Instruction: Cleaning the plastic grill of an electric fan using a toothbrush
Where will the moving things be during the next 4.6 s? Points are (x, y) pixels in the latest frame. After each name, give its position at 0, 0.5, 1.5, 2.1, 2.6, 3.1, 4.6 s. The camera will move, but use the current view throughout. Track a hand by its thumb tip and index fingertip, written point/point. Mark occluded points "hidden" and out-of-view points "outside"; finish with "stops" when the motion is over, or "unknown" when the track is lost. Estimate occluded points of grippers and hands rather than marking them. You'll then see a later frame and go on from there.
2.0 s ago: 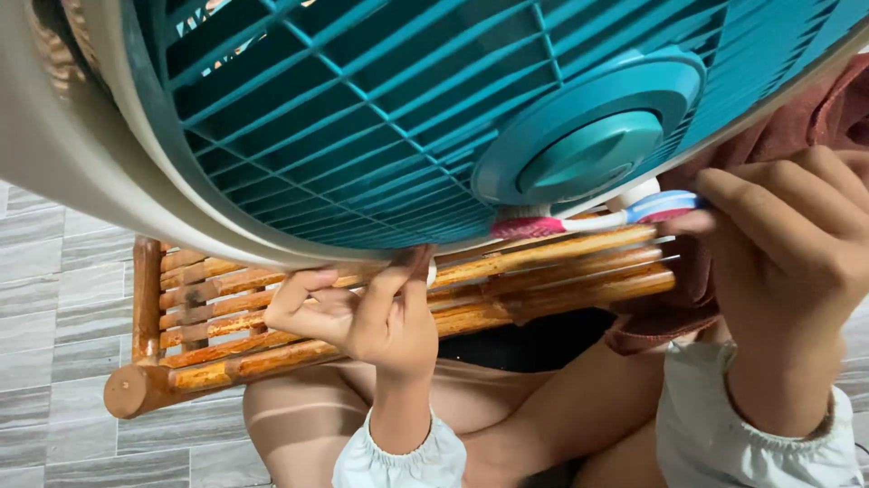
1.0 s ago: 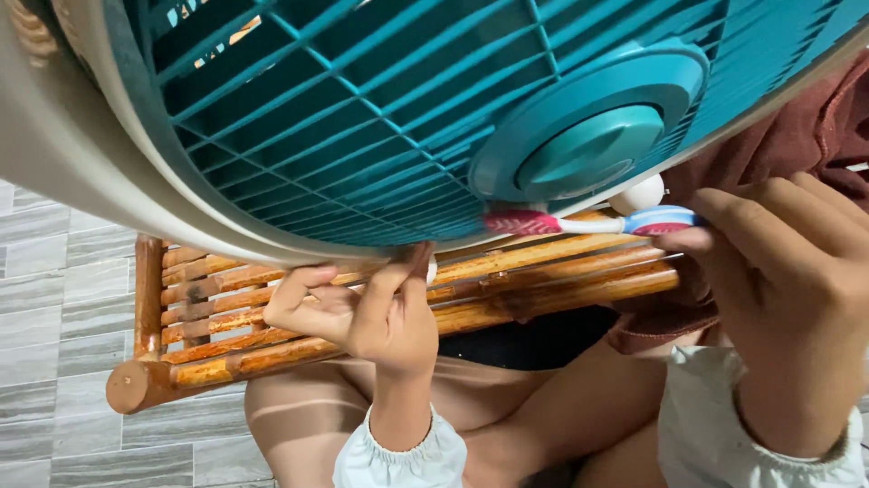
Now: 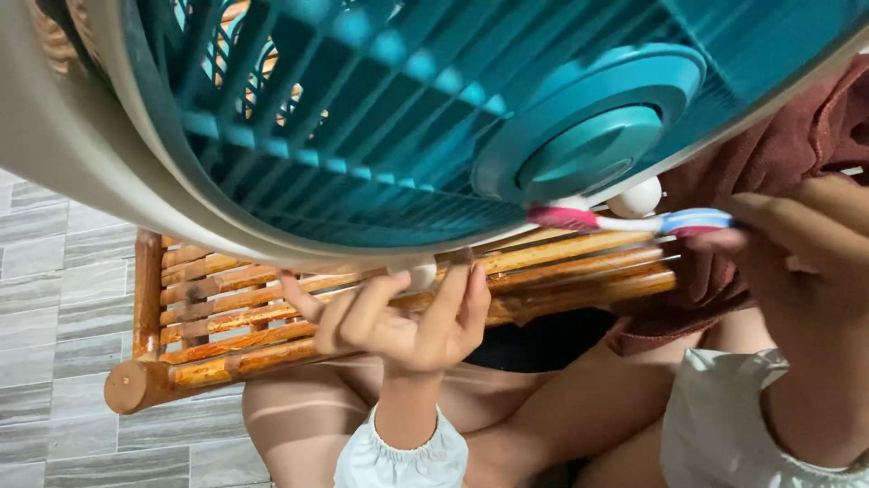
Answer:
pink, white and blue toothbrush: (657, 224) (719, 200) hidden hidden outside outside (796, 170)
round teal fan grill: (500, 111) (488, 113) (484, 115) (490, 110) (485, 107) (492, 105) (465, 105)
left hand: (477, 269)/(464, 263) (395, 264)/(393, 248) (397, 260)/(394, 275) (416, 233)/(362, 251) (421, 239)/(379, 266) (416, 261)/(347, 248) (446, 235)/(359, 247)
right hand: (689, 231)/(724, 215) (755, 208)/(780, 192) unknown

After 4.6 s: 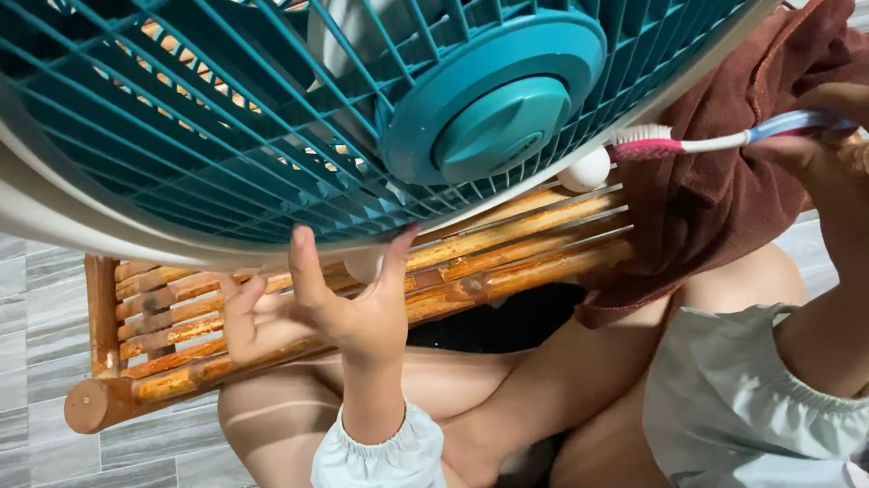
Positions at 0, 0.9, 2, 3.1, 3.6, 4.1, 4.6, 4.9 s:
pink, white and blue toothbrush: (745, 137) (708, 140) (709, 136) (671, 128) (699, 114) (689, 127) (680, 129) (672, 130)
left hand: (403, 226)/(304, 245) (362, 222)/(293, 239) (356, 228)/(290, 233) (358, 228)/(304, 236) (364, 227)/(307, 241) (373, 229)/(311, 239) (382, 229)/(319, 244) (382, 227)/(321, 246)
right hand: (759, 138)/(805, 98) (722, 138)/(766, 106) (715, 136)/(751, 93) (673, 135)/(714, 102) (694, 120)/(751, 85) (687, 135)/(742, 103) (685, 127)/(735, 97) (672, 132)/(718, 94)

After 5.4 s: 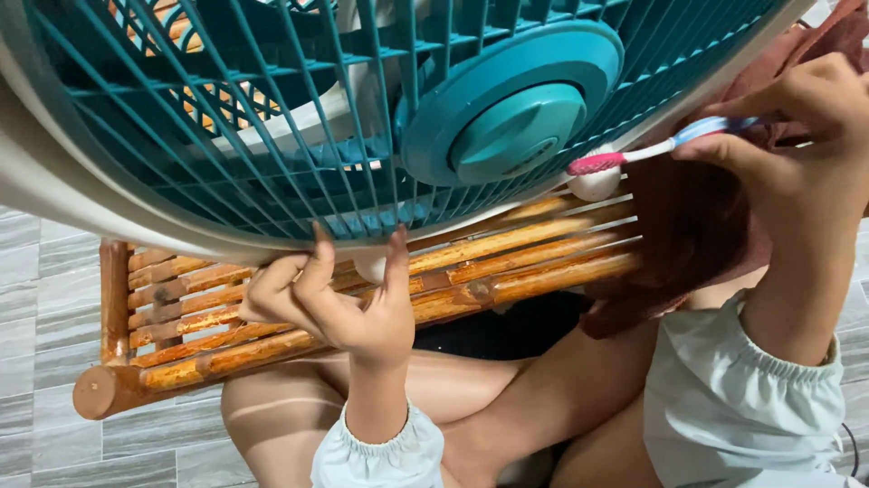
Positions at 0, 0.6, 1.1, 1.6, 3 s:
pink, white and blue toothbrush: (672, 144) (670, 144) (692, 129) (661, 152) (658, 151)
round teal fan grill: (420, 96) (420, 95) (418, 92) (415, 92) (420, 78)
right hand: (677, 149)/(723, 115) (669, 151)/(719, 107) (683, 132)/(735, 95) (659, 163)/(713, 110) (662, 157)/(722, 116)

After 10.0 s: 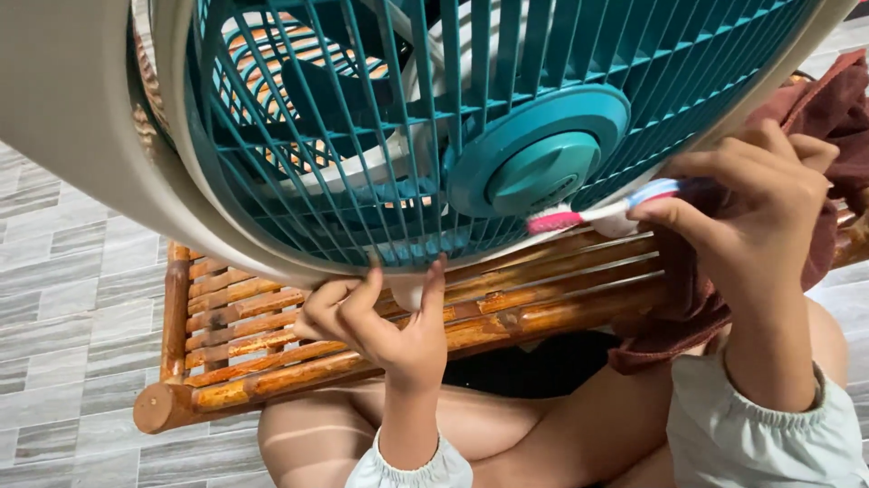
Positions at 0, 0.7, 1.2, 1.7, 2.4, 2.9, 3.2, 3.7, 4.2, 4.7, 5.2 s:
pink, white and blue toothbrush: (625, 205) (610, 214) (630, 204) (617, 211) (627, 210) (638, 204) (632, 215) (607, 216) (620, 207) (610, 214) (603, 219)
left hand: (436, 255)/(383, 276) (427, 259)/(374, 282) (426, 256)/(363, 269) (432, 256)/(378, 276) (437, 256)/(386, 279) stops
right hand: (620, 220)/(661, 179) (616, 223)/(655, 184) (627, 217)/(673, 178) (628, 220)/(667, 175) (638, 215)/(675, 173) (638, 214)/(687, 179) (631, 219)/(675, 183) (613, 224)/(653, 185) stops

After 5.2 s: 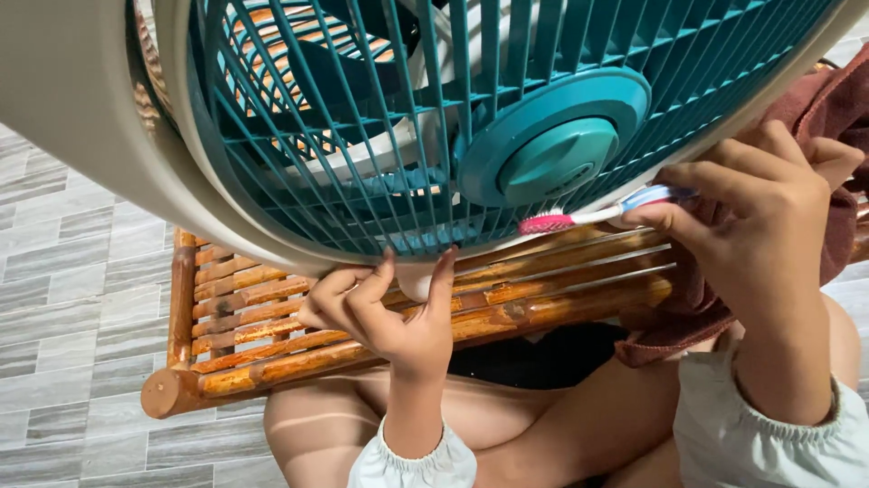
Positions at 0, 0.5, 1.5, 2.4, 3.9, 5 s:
pink, white and blue toothbrush: (618, 209) (608, 230) (588, 222) (611, 221) (586, 219) (585, 219)
left hand: (446, 246)/(396, 269) (449, 249)/(394, 266) (449, 246)/(397, 266) (425, 250)/(422, 270) (430, 252)/(420, 279) (426, 255)/(415, 269)
right hand: (632, 217)/(668, 172) (607, 239)/(643, 186) (586, 230)/(631, 195) (602, 222)/(645, 186) (596, 219)/(626, 183) (590, 224)/(625, 189)

